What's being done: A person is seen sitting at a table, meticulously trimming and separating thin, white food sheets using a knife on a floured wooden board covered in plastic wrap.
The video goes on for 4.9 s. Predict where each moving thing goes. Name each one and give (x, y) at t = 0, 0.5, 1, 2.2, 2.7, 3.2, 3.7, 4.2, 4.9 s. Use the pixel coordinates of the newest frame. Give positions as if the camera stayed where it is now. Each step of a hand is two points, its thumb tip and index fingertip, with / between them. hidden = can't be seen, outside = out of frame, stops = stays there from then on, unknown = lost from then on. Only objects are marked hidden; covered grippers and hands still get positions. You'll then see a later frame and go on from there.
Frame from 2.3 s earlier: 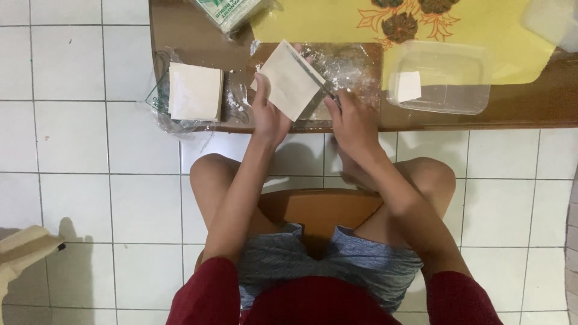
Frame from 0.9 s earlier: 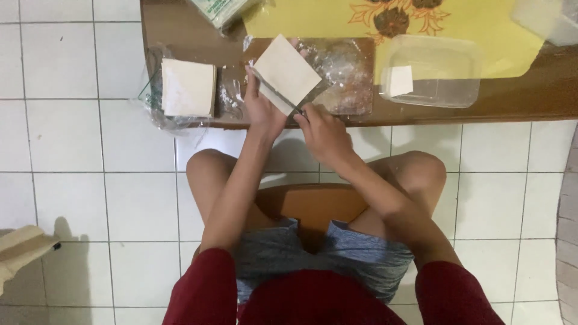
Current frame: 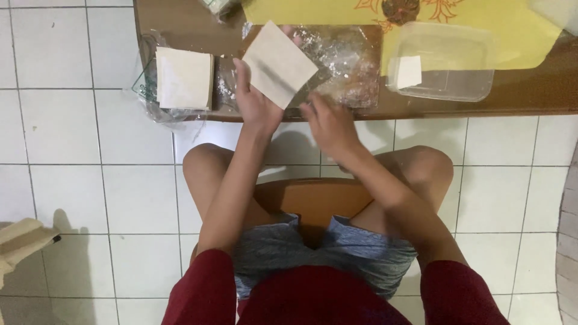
square white dough sheet: (279, 65) (277, 63) (274, 62) (279, 64) (318, 73) (331, 109) (281, 60) (276, 56) (274, 61)
black-handled knife: (294, 94) (308, 78) (310, 78) (318, 73) (391, 40) (377, 41) (334, 75) (322, 72) (320, 73)
left hand: (237, 56)/(274, 30) (233, 54)/(274, 27) (229, 51)/(263, 36) (229, 47)/(267, 30) (260, 63)/(276, 43) (324, 92)/(342, 93) (255, 42)/(280, 32) (245, 48)/(270, 35) (244, 46)/(271, 33)
right hand: (302, 104)/(306, 98) (317, 91)/(320, 95) (315, 91)/(320, 94) (321, 84)/(321, 84) (347, 66)/(358, 62) (335, 72)/(353, 59) (330, 82)/(327, 89) (325, 77)/(331, 90) (320, 84)/(328, 89)

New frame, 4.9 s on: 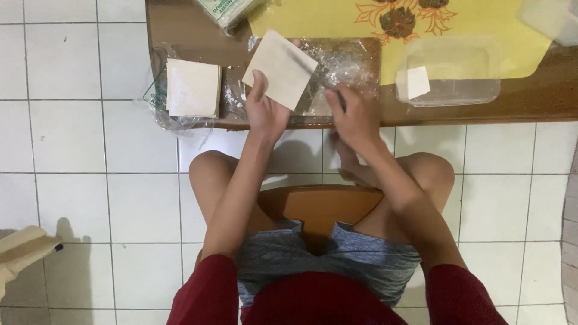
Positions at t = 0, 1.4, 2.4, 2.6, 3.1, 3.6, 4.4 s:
square white dough sheet: (280, 70) (274, 66) (274, 67) (271, 65) (273, 66) (273, 66) (266, 64)
black-handled knife: (323, 81) (316, 93) (314, 92) (330, 78) (330, 78) (315, 87) (335, 81)
left hand: (252, 56)/(277, 44) (244, 52)/(270, 37) (242, 52)/(267, 39) (242, 53)/(262, 39) (245, 51)/(266, 38) (241, 50)/(265, 35) (225, 55)/(253, 33)
right hand: (324, 92)/(331, 96) (322, 100)/(322, 111) (321, 99)/(325, 108) (334, 87)/(338, 95) (336, 86)/(340, 95) (320, 98)/(327, 105) (336, 88)/(345, 100)

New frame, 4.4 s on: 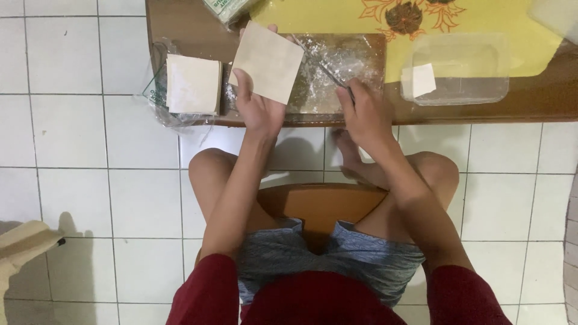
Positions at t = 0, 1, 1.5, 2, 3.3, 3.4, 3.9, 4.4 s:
square white dough sheet: (266, 62) (264, 62) (270, 66) (278, 68) (282, 73) (280, 73) (271, 70) (279, 69)
black-handled knife: (337, 80) (342, 84) (322, 92) (322, 86) (334, 78) (324, 90) (308, 103) (303, 100)
left hand: (224, 54)/(253, 31) (224, 52)/(249, 30) (235, 53)/(259, 34) (246, 51)/(271, 34) (246, 49)/(276, 40) (245, 45)/(276, 36) (227, 49)/(260, 34) (238, 47)/(266, 30)
right hand: (337, 87)/(347, 99) (345, 91)/(348, 100) (326, 104)/(329, 101) (329, 98)/(333, 99) (337, 85)/(344, 93) (325, 100)/(335, 104) (324, 107)/(328, 122) (318, 110)/(320, 125)

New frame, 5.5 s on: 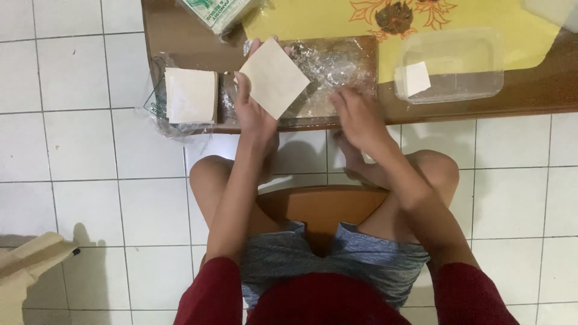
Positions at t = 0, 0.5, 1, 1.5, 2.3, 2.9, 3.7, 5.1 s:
square white dough sheet: (274, 78) (274, 78) (274, 76) (275, 78) (302, 105) (281, 92) (274, 80) (277, 77)
black-handled knife: (326, 89) (319, 87) (326, 85) (332, 73) (340, 137) (321, 109) (300, 110) (324, 84)
left hand: (229, 54)/(264, 41) (228, 56)/(263, 41) (229, 59)/(262, 46) (262, 65)/(270, 61) (258, 81)/(300, 60) (244, 80)/(279, 45) (242, 79)/(272, 39) (269, 88)/(276, 64)
right hand: (332, 99)/(334, 107) (327, 99)/(326, 113) (330, 96)/(329, 108) (341, 83)/(336, 101) (336, 102)/(332, 102) (333, 99)/(318, 91) (311, 112)/(325, 130) (323, 93)/(336, 109)

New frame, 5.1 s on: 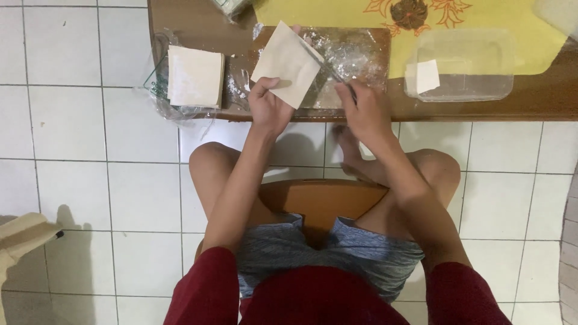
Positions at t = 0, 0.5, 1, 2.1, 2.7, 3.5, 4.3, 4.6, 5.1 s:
square white dough sheet: (287, 65) (278, 61) (276, 58) (296, 69) (316, 75) (354, 64) (244, 31) (234, 32) (243, 31)
black-handled knife: (335, 76) (326, 95) (330, 89) (356, 68) (382, 51) (424, 63) (375, 90) (365, 93) (340, 98)
left hand: (278, 76)/(287, 51) (267, 64)/(276, 34) (263, 63)/(271, 34) (281, 78)/(294, 54) (310, 77)/(322, 73) (318, 80)/(327, 60) (235, 42)/(230, 26) (226, 45)/(216, 28) (235, 44)/(227, 25)
right hand: (334, 85)/(345, 102) (332, 99)/(339, 113) (333, 96)/(349, 114) (353, 72)/(351, 92) (343, 77)/(357, 76) (373, 78)/(388, 77) (375, 121)/(372, 75) (361, 123)/(365, 82) (334, 118)/(342, 63)

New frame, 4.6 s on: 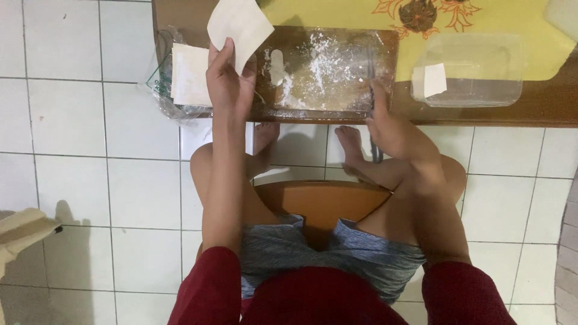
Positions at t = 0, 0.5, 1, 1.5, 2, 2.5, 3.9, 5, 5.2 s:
square white dough sheet: (240, 29) (250, 28) (250, 26) (260, 28) (264, 32) (264, 33) (273, 33) (277, 37) (276, 39)
black-handled knife: (372, 94) (347, 99) (352, 95) (346, 115) (341, 116) (347, 103) (332, 92) (338, 95) (329, 100)
left hand: (232, 42)/(222, 24) (241, 42)/(233, 22) (241, 38)/(233, 16) (252, 43)/(241, 19) (256, 44)/(246, 21) (255, 46)/(245, 24) (265, 48)/(255, 25) (267, 51)/(260, 28) (267, 54)/(260, 30)
right hand: (367, 124)/(372, 83) (341, 119)/(350, 64) (345, 115)/(357, 73) (342, 134)/(352, 97) (337, 134)/(347, 103) (344, 119)/(358, 85) (335, 109)/(335, 81) (343, 126)/(345, 89) (334, 131)/(335, 95)

